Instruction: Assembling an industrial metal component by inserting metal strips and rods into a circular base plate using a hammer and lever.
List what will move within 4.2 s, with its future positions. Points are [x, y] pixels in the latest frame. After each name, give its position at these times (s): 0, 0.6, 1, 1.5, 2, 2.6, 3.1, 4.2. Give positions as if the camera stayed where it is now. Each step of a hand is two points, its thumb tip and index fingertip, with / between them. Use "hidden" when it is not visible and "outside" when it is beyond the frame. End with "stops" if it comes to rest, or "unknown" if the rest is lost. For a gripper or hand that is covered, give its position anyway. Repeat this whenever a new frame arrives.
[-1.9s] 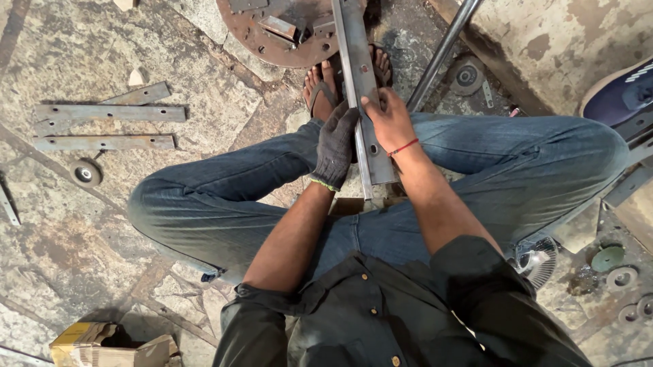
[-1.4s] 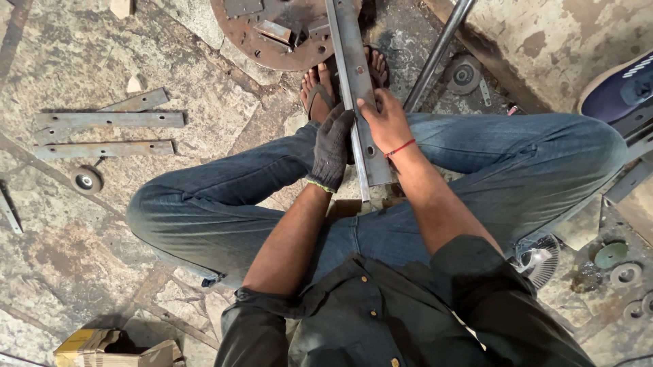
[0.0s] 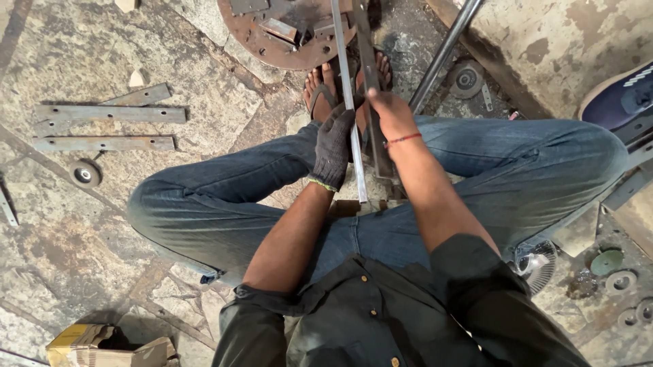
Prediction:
flat steel strip with holes: [371, 80] [364, 88] [362, 90] [362, 88] [360, 86] [361, 87] [362, 86] [364, 79]
long square steel rod: [347, 90] [346, 96] [344, 96] [344, 97] [345, 94] [345, 95] [345, 95] [229, 77]
left hand: [349, 111]/[356, 103] [350, 114]/[357, 103] [349, 115]/[356, 105] [348, 114]/[355, 103] [347, 113]/[354, 103] [347, 113]/[354, 101] [347, 113]/[356, 100] [236, 67]/[240, 70]
right hand: [372, 91]/[371, 99] [365, 104]/[367, 101] [363, 104]/[365, 103] [362, 103]/[365, 102] [360, 103]/[363, 100] [361, 102]/[365, 99] [362, 101]/[365, 100] [364, 96]/[366, 91]

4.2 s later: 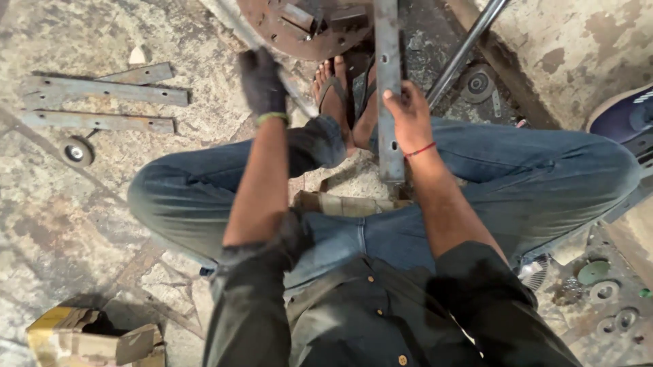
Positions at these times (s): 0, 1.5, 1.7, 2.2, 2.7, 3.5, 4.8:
flat steel strip with holes: [389, 77] [354, 9] [353, 12] [353, 8] [353, 17] [351, 7] [346, 33]
long square steel rod: [257, 53] [169, 23] stops
blue-headed hammer with steel handle: [470, 41] [501, 27] [452, 40] [353, 35] [361, 32] [351, 37] [339, 52]
left hand: [262, 47]/[265, 51] [369, 58]/[367, 47] [372, 57]/[365, 51] [380, 55]/[365, 41] [365, 82]/[364, 79] [369, 67]/[365, 61] [373, 102]/[371, 100]
right hand: [386, 94]/[389, 90] [483, 42]/[495, 45] [432, 61]/[438, 70] [357, 78]/[359, 73] [367, 89]/[368, 94] [359, 74]/[364, 81] [354, 92]/[370, 78]

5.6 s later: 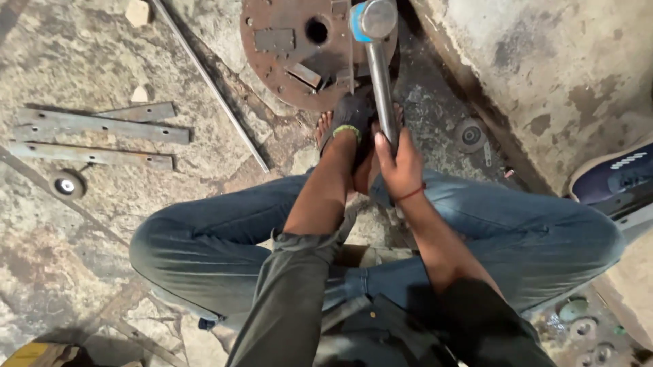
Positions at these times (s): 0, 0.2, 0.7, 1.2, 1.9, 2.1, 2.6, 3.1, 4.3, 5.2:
flat steel strip with holes: [351, 49] [347, 67] [343, 56] [343, 59] [396, 89] [377, 106] [372, 115] [382, 115] [381, 129] [378, 132]
long square steel rod: [208, 82] [208, 82] [208, 82] [208, 82] [184, 61] [185, 58] [199, 56] [271, 98] [336, 142] [336, 140]
blue-headed hammer with steel handle: [384, 102] [392, 104] [494, 102] [454, 92] stops
left hand: [371, 109]/[367, 110] [372, 118]/[368, 112] [360, 130]/[359, 124] [369, 138]/[366, 126] [242, 98]/[231, 107] [253, 106]/[237, 120] [257, 99]/[248, 105] [302, 121]/[305, 115] [355, 175]/[353, 162] [358, 175]/[352, 162]
right hand: [378, 138]/[391, 134] [374, 140]/[385, 121] [446, 102]/[472, 100] [412, 86]/[424, 80] [401, 134]/[396, 135] [378, 128]/[380, 129] [369, 124]/[373, 131] [380, 133]/[381, 134] [380, 134]/[383, 138] [376, 135]/[381, 140]

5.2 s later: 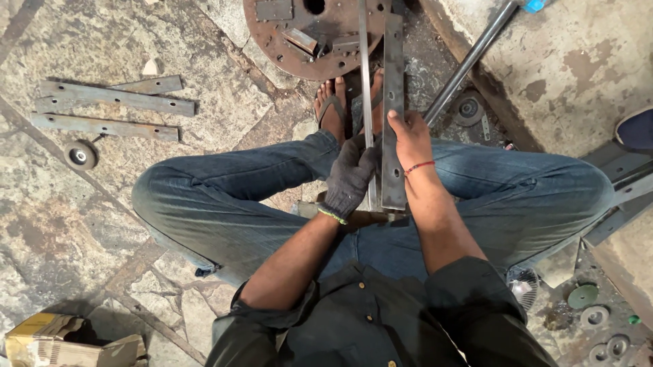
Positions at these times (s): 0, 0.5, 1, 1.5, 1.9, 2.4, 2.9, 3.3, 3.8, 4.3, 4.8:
long square steel rod: [366, 100] [371, 109] [384, 112] [385, 112] [390, 114] [388, 117] [384, 114] [385, 115] [385, 117] [388, 117] [390, 113]
right hand: [392, 114]/[395, 121] [388, 121]/[390, 126] [383, 121]/[387, 125] [381, 120]/[385, 123] [380, 121]/[385, 125] [383, 124]/[386, 125] [397, 118]/[392, 121] [383, 126]/[386, 121] [380, 126]/[385, 122] [383, 119]/[388, 112] [383, 118]/[387, 111]

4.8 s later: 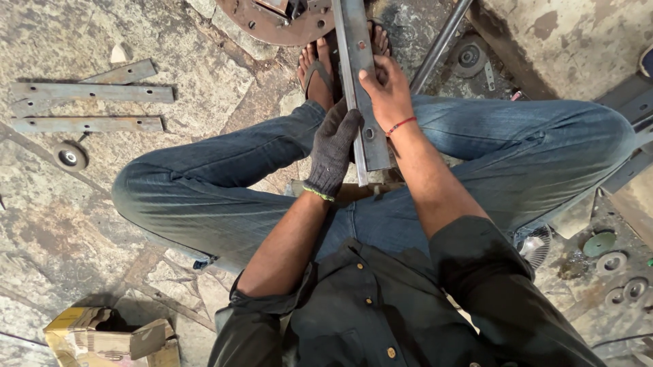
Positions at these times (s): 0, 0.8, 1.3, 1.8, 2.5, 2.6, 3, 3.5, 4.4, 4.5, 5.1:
long square steel rod: [346, 71] [343, 72] [340, 74] [337, 80] [307, 113] [304, 115] [287, 124] [288, 122] [299, 115] [300, 114] [282, 126]
right hand: [361, 72]/[365, 63] [362, 76]/[367, 63] [363, 78]/[365, 54] [359, 72]/[358, 52] [366, 68]/[363, 44] [367, 68]/[363, 44] [368, 67]/[366, 44] [366, 67]/[362, 41] [366, 65]/[365, 42] [365, 66]/[364, 42] [366, 65]/[366, 36]

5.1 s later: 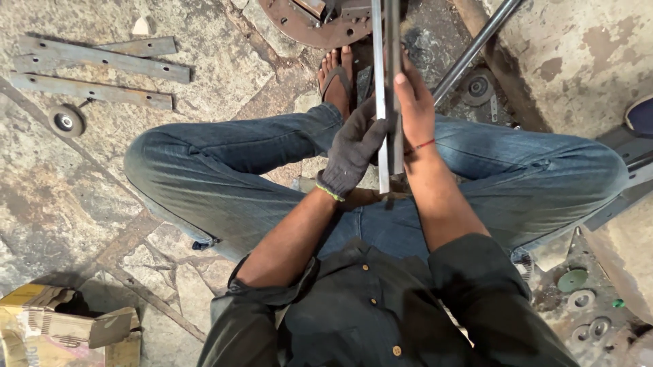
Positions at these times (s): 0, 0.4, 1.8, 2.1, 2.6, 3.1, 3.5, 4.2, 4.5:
flat steel strip with holes: [395, 65] [413, 67] outside outside outside outside outside outside outside
long square steel rod: [380, 77] [265, 34] outside stops
blue-headed hammer with steel handle: [481, 43] [481, 43] [486, 75] outside outside outside outside [414, 11] [406, 28]
left hand: [384, 123]/[381, 97] [280, 58]/[254, 45] [394, 70]/[399, 63] [399, 8]/[395, 15] [391, 23]/[393, 18] [364, 95]/[370, 83] [366, 106]/[372, 99] [390, 52]/[394, 35] [394, 32]/[396, 28]
right hand: [398, 76]/[399, 53] [415, 70]/[420, 49] [453, 98]/[471, 103] [429, 48]/[418, 68] [392, 43]/[387, 57] [436, 14]/[418, 38] outside/[437, 20] [406, 43]/[394, 65] [399, 53]/[387, 72]

